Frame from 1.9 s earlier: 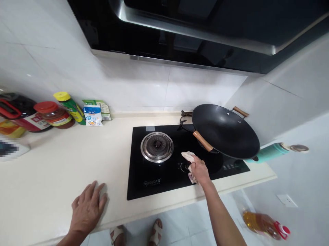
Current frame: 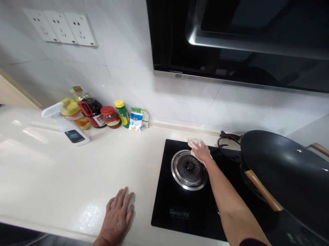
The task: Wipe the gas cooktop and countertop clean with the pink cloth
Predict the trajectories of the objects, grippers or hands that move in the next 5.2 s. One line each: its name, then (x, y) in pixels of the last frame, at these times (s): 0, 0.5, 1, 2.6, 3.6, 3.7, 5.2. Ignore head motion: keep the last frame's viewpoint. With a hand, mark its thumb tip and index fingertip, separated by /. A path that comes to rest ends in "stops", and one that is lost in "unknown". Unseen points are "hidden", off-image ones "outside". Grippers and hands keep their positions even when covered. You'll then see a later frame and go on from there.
pink cloth: (196, 147) (170, 149) (172, 184) (212, 170) (184, 144) (177, 145) (205, 183)
right hand: (193, 148)/(194, 143) (162, 154)/(164, 152) (162, 193)/(168, 194) (207, 179)/(212, 169) (187, 151)/(187, 148) (178, 150)/(181, 148) (203, 187)/(211, 178)

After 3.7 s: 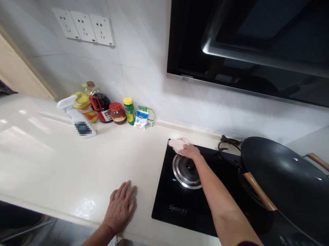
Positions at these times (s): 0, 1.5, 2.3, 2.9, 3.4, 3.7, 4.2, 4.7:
pink cloth: (179, 145) (204, 183) (202, 155) (185, 147) (170, 173) (199, 194) (172, 223) (187, 203)
right hand: (180, 150)/(183, 148) (203, 187)/(210, 179) (204, 161)/(201, 151) (184, 152)/(181, 145) (159, 185)/(162, 179) (189, 201)/(193, 187) (165, 243)/(163, 219) (212, 207)/(211, 194)

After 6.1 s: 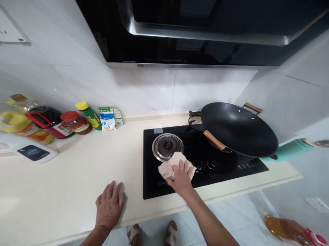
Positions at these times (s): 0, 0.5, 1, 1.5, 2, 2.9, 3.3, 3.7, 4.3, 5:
pink cloth: (176, 167) (141, 195) (216, 180) (223, 180) (140, 201) (123, 196) (102, 242) (119, 209) (131, 177) (162, 211)
left hand: (120, 193)/(119, 184) (120, 192)/(119, 183) (121, 190)/(119, 182) (122, 192)/(120, 183) (120, 195)/(123, 186) (76, 208)/(79, 199) stops
right hand: (167, 179)/(173, 167) (134, 217)/(136, 202) (213, 190)/(215, 188) (218, 186)/(229, 178) (128, 221)/(135, 198) (113, 215)/(117, 197) outside/(104, 230) (140, 196)/(145, 188) (121, 180)/(129, 169) (164, 211)/(167, 205)

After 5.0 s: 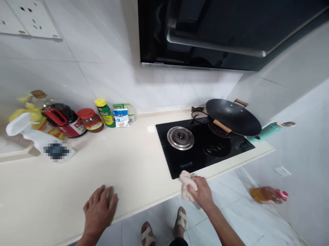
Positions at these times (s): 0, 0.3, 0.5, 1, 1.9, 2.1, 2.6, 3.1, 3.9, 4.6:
pink cloth: (189, 187) (211, 168) (190, 175) (153, 175) (160, 169) (156, 152) (152, 129) (163, 176) (151, 136) (110, 151)
left hand: (112, 194)/(111, 189) (113, 195)/(112, 189) (113, 195)/(112, 189) (112, 195)/(111, 189) (168, 175)/(162, 165) (161, 154)/(158, 148) (157, 127)/(152, 126) (173, 180)/(166, 171) (155, 136)/(152, 128) (111, 151)/(108, 144)
right hand: (191, 186)/(191, 181) (213, 165)/(216, 164) (188, 175)/(191, 173) (145, 179)/(148, 171) (188, 157)/(195, 154) stops

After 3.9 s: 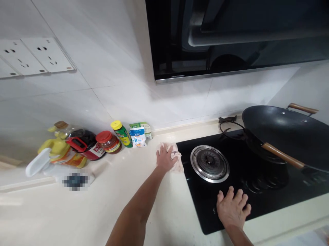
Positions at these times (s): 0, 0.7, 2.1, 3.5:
pink cloth: (171, 156) (127, 176) (176, 206) outside
left hand: (176, 157)/(172, 147) (128, 176)/(126, 167) (183, 210)/(178, 190) outside

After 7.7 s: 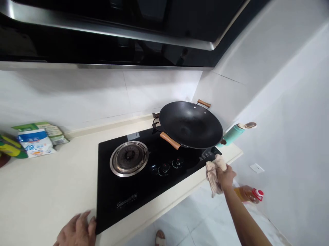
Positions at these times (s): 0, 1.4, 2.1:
pink cloth: (215, 174) (151, 197) (191, 174)
left hand: (92, 217)/(89, 213) (89, 220)/(88, 214) (90, 223)/(89, 216)
right hand: (219, 166)/(225, 164) (135, 204)/(130, 194) (194, 173)/(191, 166)

